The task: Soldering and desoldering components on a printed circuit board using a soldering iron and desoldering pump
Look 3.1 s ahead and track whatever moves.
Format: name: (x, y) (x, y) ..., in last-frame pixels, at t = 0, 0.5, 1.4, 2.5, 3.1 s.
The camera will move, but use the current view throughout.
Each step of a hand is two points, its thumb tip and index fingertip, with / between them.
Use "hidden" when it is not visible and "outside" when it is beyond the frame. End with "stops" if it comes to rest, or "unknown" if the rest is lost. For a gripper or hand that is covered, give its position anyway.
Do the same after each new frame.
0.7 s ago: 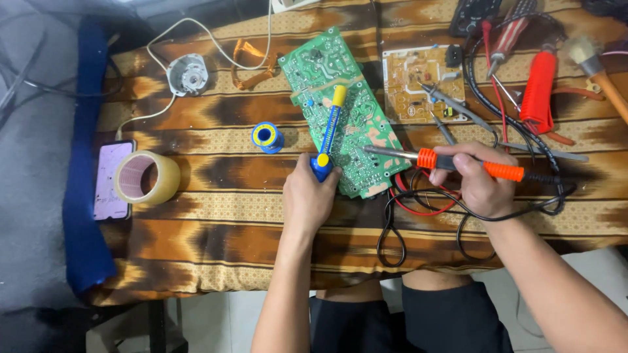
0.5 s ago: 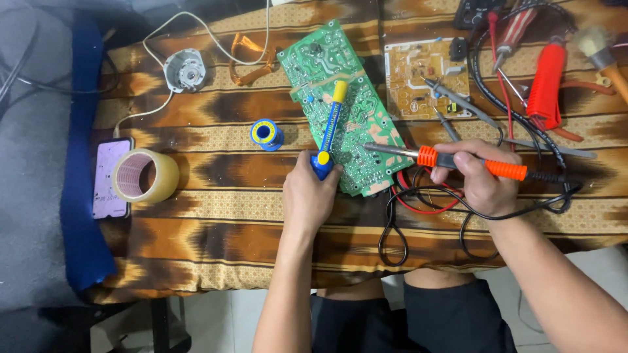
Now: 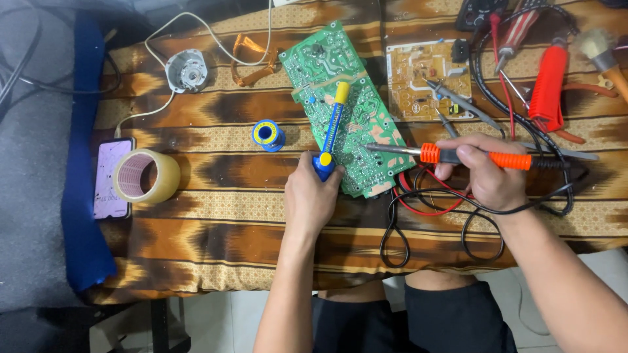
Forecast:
orange soldering iron: (449, 156) (445, 170) (438, 193) (453, 152) (452, 151)
right hand: (462, 150)/(441, 147) (456, 166)/(437, 161) (440, 192)/(426, 183) (464, 145)/(444, 140) (461, 146)/(444, 142)

